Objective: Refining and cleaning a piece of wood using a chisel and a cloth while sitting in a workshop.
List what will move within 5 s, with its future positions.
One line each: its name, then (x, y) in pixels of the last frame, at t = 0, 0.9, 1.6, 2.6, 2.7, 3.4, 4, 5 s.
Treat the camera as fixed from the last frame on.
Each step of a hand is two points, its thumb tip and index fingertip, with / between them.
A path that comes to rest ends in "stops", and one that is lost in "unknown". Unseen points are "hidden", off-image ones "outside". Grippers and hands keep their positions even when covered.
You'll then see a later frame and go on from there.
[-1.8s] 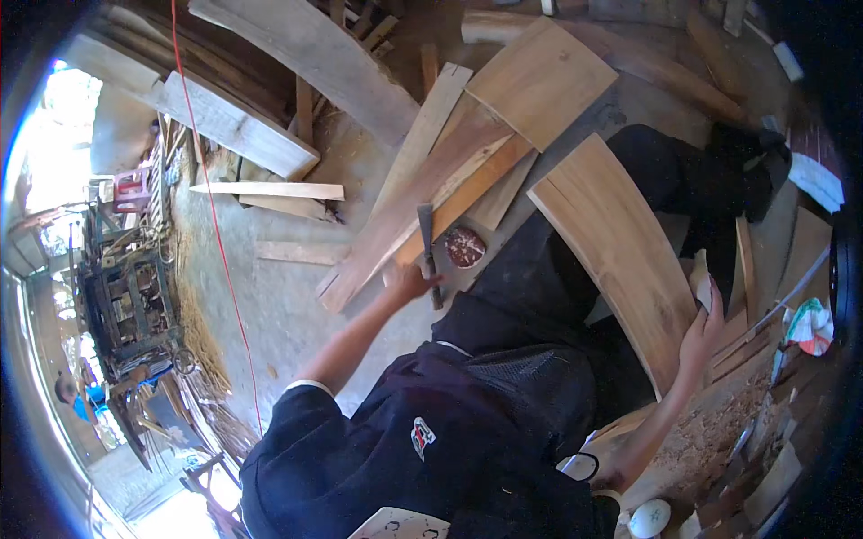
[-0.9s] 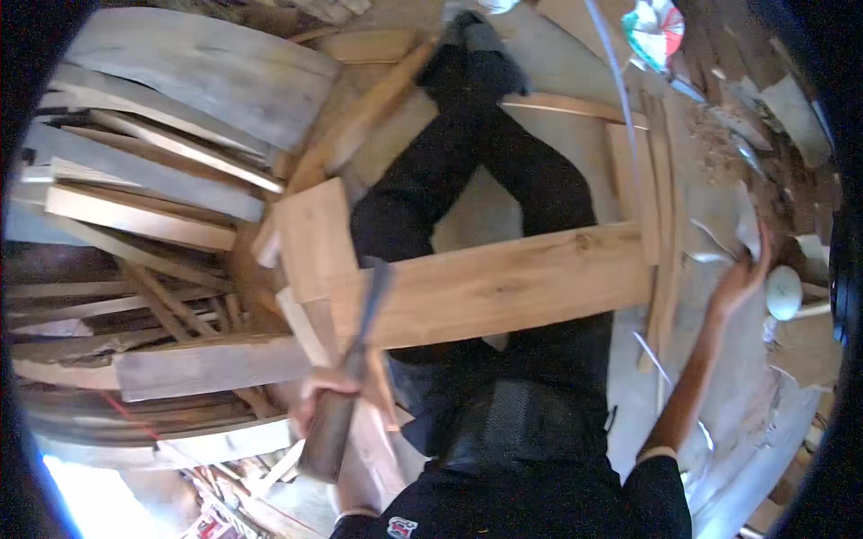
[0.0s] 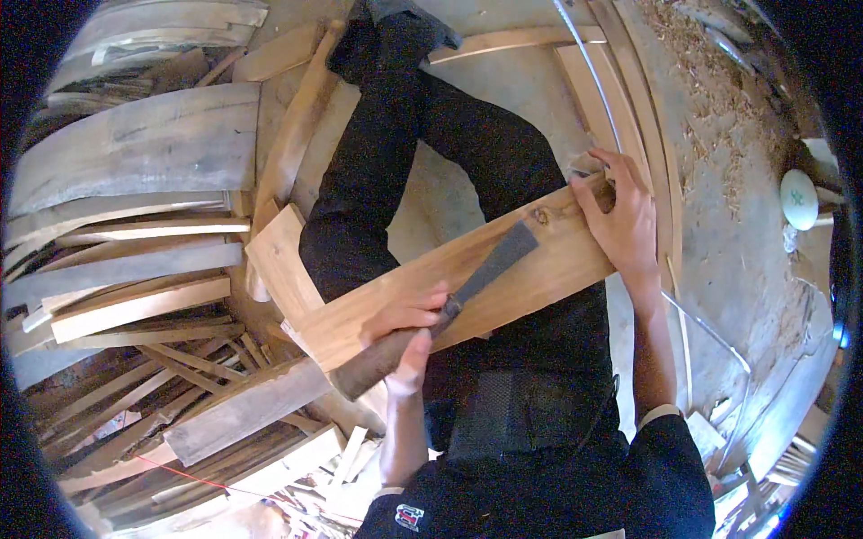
wooden-handled chisel: (441, 313) (422, 306) (428, 322) (455, 298) (462, 291) (458, 312) (428, 362) (450, 346)
wooden board with a knot: (458, 280) (454, 280) (456, 280) (451, 278) (453, 279) (444, 289) (454, 290) (431, 295)
small whitish cloth: (592, 174) (582, 164) (579, 165) (582, 162) (580, 162) (575, 171) hidden (584, 146)
left hand: (426, 343)/(428, 314) (371, 312)/(387, 309) (395, 327)/(412, 317) (432, 308)/(440, 295) (444, 300)/(449, 287) (457, 327)/(443, 315) (401, 408)/(422, 395) (459, 363)/(449, 308)
right hand: (585, 180)/(593, 155) (588, 169)/(590, 163) (588, 168)/(591, 164) (593, 168)/(593, 162) (594, 168)/(594, 163) (593, 166)/(592, 161) (607, 168)/(589, 176) (499, 104)/(512, 113)

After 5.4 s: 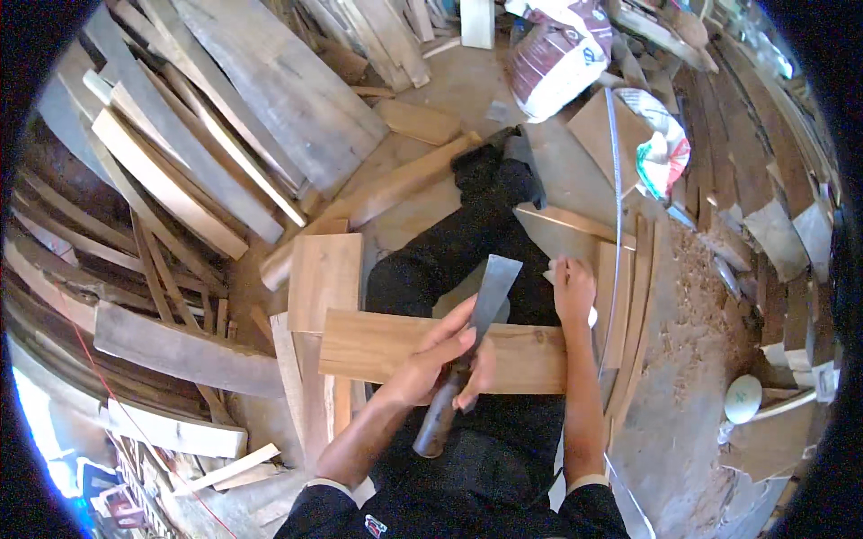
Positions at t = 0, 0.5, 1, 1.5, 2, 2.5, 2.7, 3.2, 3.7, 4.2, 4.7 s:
wooden-handled chisel: (467, 357) (468, 362) (476, 387) (474, 399) (479, 402) (485, 410) (488, 408) (490, 409) (497, 413) (501, 409) (501, 407)
small whitish cloth: (564, 286) (565, 265) (563, 265) (555, 267) (547, 260) (546, 251) (549, 246) (552, 248) (552, 251) (560, 250) (563, 252)
left hand: (472, 333)/(490, 291) (482, 352)/(496, 319) (513, 366)/(519, 344) (515, 369)/(520, 344) (517, 373)/(523, 343) (528, 390)/(534, 358) (528, 384)/(536, 351) (520, 384)/(532, 349) (530, 383)/(535, 350) (536, 377)/(540, 350) (536, 371)/(539, 347)
right hand: (561, 259)/(562, 267) (549, 222)/(553, 235) (564, 233)/(563, 243) (553, 229)/(551, 236) (549, 225)/(544, 237) (557, 226)/(552, 235) (564, 225)/(558, 240) (567, 223)/(558, 237) (570, 230)/(562, 239) (579, 232)/(570, 247) (582, 236)/(574, 244)

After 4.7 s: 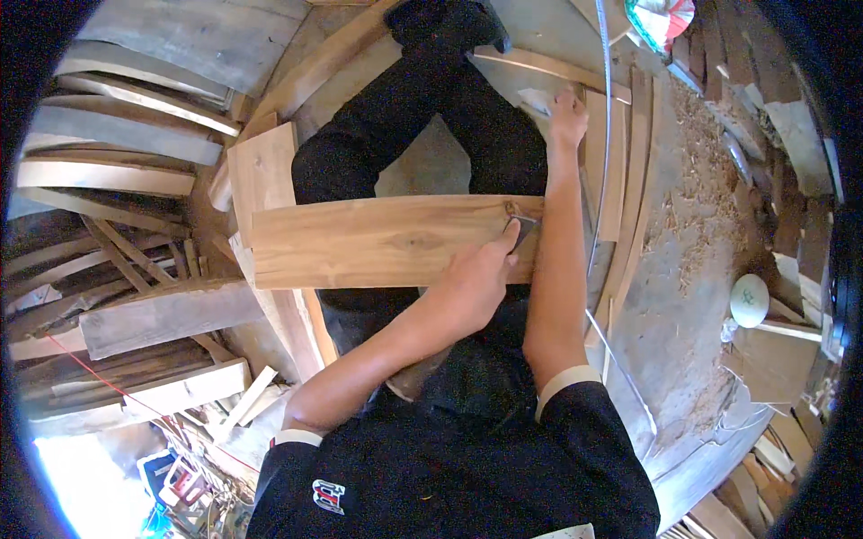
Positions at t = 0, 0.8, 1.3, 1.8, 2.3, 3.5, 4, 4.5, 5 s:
wooden-handled chisel: (468, 305) (484, 313) (489, 305) (476, 309) (488, 303) (444, 285) (427, 266) (417, 251) (431, 258)
small whitish cloth: (539, 104) (564, 100) (562, 103) (551, 94) (549, 96) (549, 93) (530, 91) (525, 92) (547, 94)
left hand: (508, 258)/(511, 225) (512, 262)/(514, 226) (517, 256)/(515, 219) (509, 261)/(512, 226) (516, 258)/(515, 217) (483, 245)/(495, 210) (480, 227)/(493, 198) (478, 217)/(475, 216) (483, 231)/(503, 203)
right hand: (562, 85)/(554, 95) (593, 82)/(574, 82) (588, 86)/(576, 92) (587, 81)/(573, 82) (579, 85)/(564, 86) (571, 78)/(560, 82) (557, 76)/(544, 85) (542, 74)/(543, 81) (575, 77)/(560, 82)

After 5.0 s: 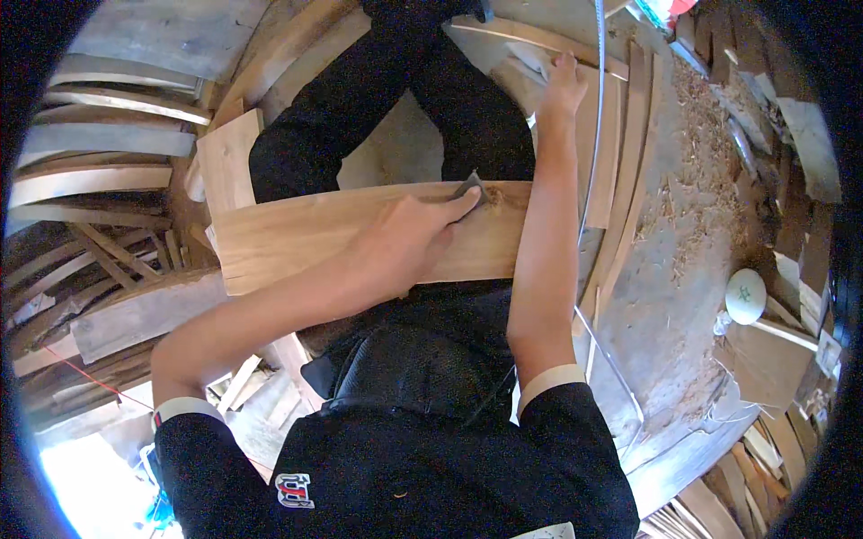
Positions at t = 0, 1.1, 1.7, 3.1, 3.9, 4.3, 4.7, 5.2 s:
wooden-handled chisel: (391, 256) (370, 233) (373, 240) (388, 218) (378, 276) (402, 271) (371, 228) (388, 228)
small whitish cloth: (533, 66) (508, 57) (510, 54) (533, 65) (525, 65) (526, 65) (570, 181) (550, 197)
left hand: (449, 226)/(473, 193) (440, 208)/(455, 198) (440, 219)/(465, 195) (432, 194)/(465, 152) (434, 253)/(465, 214) (454, 235)/(484, 192) (362, 172)/(376, 131) (378, 168)/(394, 126)
right hand: (565, 48)/(548, 54) (541, 44)/(530, 53) (547, 42)/(528, 48) (563, 52)/(544, 62) (556, 52)/(539, 61) (563, 49)/(551, 58) (509, 150)/(515, 148) (531, 217)/(566, 166)

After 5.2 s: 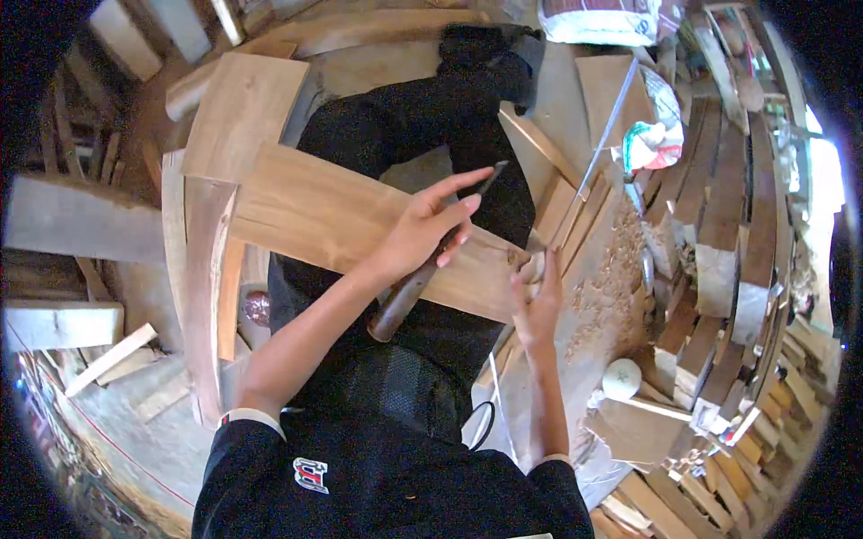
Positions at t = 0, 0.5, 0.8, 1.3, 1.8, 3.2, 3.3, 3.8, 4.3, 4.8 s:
left hand: (474, 198)/(485, 171) (481, 205)/(494, 176) (485, 210)/(496, 180) (486, 211)/(495, 181) (484, 207)/(495, 179) stops
right hand: (517, 277)/(552, 249) (530, 275)/(532, 256) (528, 277)/(526, 263) (525, 264)/(526, 250) (477, 296)/(470, 287) (551, 273)/(548, 260) (531, 278)/(526, 261) (520, 267)/(521, 257) (521, 265)/(523, 258) (519, 261)/(524, 247)

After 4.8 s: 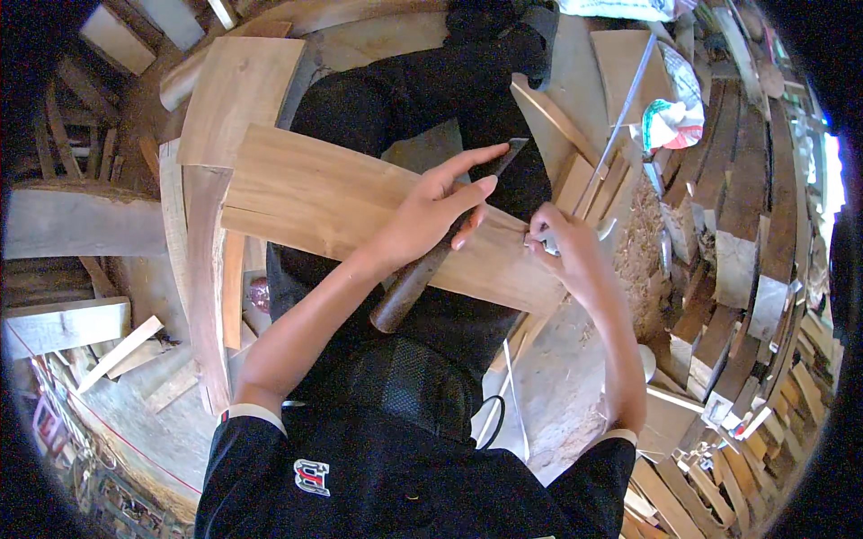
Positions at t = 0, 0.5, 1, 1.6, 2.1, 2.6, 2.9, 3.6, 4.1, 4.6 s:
wooden-handled chisel: (454, 232) (454, 232) (451, 232) (422, 264) (423, 241) (420, 225) (427, 176) (431, 201) (424, 218) (410, 266)
small whitish cloth: (554, 241) (591, 222) (546, 244) (570, 195) stops
right hand: (535, 245)/(541, 231) (561, 225)/(565, 218) (535, 245)/(545, 235) (570, 193)/(575, 193) stops

